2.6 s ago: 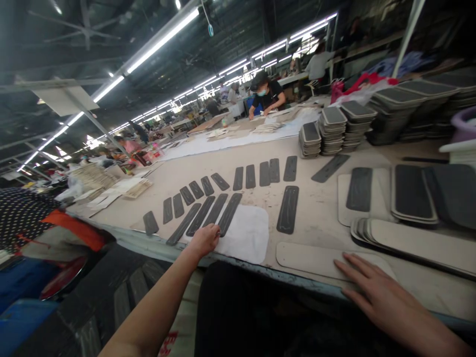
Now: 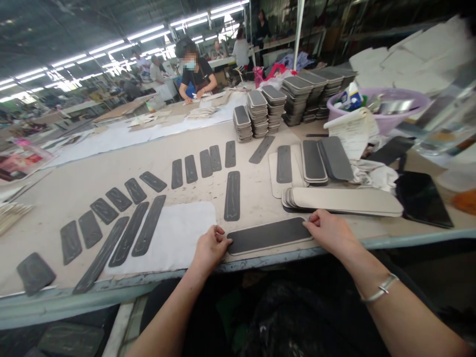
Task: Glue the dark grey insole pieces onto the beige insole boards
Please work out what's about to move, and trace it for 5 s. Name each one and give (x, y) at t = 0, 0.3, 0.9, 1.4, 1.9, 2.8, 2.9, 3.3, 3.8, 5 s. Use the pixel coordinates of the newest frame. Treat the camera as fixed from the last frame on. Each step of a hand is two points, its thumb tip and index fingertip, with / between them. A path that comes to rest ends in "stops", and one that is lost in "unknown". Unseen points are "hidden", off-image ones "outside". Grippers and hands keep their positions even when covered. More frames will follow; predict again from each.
right hand: (307, 222)/(312, 223) (306, 224)/(311, 222) (308, 223)/(310, 221) (309, 222)/(310, 219) (307, 221)/(310, 219) (305, 223)/(304, 219) (297, 226)/(297, 217) (305, 224)/(309, 227) (304, 225)/(310, 228) (287, 246)/(286, 218)

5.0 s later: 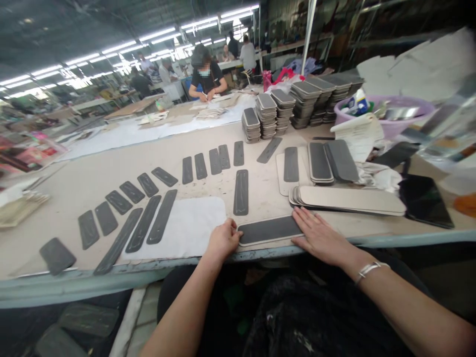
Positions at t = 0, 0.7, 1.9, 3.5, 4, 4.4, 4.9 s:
beige insole board: (271, 240) (278, 234) (287, 183) (324, 156) stops
long dark grey insole piece: (270, 230) (269, 228) (273, 181) (324, 155) stops
beige insole board: (352, 200) (352, 200) (352, 200) (281, 234) (278, 237) stops
long dark grey insole piece: (162, 216) (162, 216) (162, 216) (162, 216) (162, 216) (162, 215) (186, 198)
left hand: (239, 232)/(236, 229) (250, 244)/(245, 226) (272, 182)/(269, 181) (262, 253)/(262, 232) (154, 243)/(156, 245) (153, 244)/(152, 248) (162, 229)/(161, 225)
right hand: (294, 239)/(293, 213) (311, 219)/(312, 207) (330, 209)/(320, 202) unknown

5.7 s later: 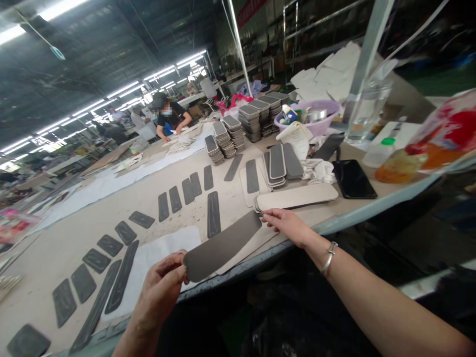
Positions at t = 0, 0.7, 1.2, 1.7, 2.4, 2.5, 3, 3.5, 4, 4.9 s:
long dark grey insole piece: (223, 248) (218, 256) (242, 243) (247, 244) (253, 242) (252, 242) (248, 243) (248, 243) (253, 241) (245, 247)
left hand: (185, 267)/(187, 267) (181, 272)/(185, 267) (206, 260)/(204, 267) (216, 260)/(214, 269) (218, 262)/(214, 268) (216, 263)/(212, 264) (216, 268)/(223, 266) stops
right hand: (264, 217)/(261, 218) (254, 228)/(252, 232) (272, 222)/(272, 226) (277, 222)/(278, 223) (277, 224)/(281, 224) (277, 224)/(280, 225) (277, 224)/(278, 224) (277, 224)/(278, 224) (279, 220)/(282, 218) (268, 249)/(260, 225)

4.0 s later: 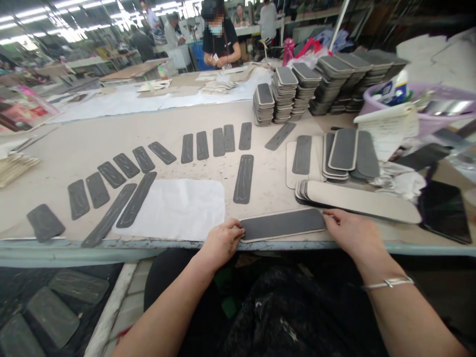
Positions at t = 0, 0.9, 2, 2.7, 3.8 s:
beige insole board: (283, 235) (283, 235) (283, 235) (302, 225) (375, 121)
long dark grey insole piece: (283, 223) (272, 226) (274, 223) (291, 228) (357, 121)
left hand: (242, 234)/(247, 236) (241, 233)/(245, 234) (257, 242)/(253, 218) (270, 232)/(267, 234) (375, 117)/(363, 122)
right hand: (327, 216)/(326, 215) (301, 239)/(300, 212) (302, 232)/(302, 209) (339, 208)/(326, 201) (338, 223)/(325, 218)

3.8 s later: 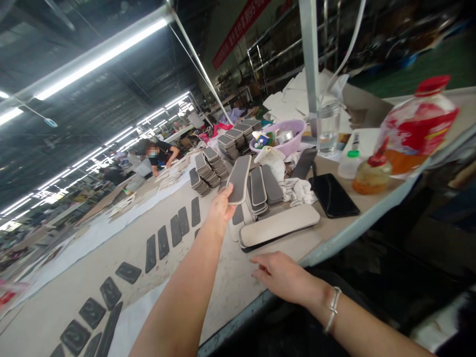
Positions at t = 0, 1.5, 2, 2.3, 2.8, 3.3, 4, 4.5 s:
beige insole board: (239, 180) hidden hidden hidden (255, 185) stops
long dark grey insole piece: (239, 178) hidden hidden hidden (255, 183) stops
long dark grey insole piece: (109, 330) (109, 330) (109, 348) (97, 356) (136, 321) (203, 309) (243, 287) (248, 283)
left hand: (233, 182)/(235, 184) (149, 356)/(153, 347) outside outside outside outside (200, 315)/(200, 319) (205, 311)/(207, 315)

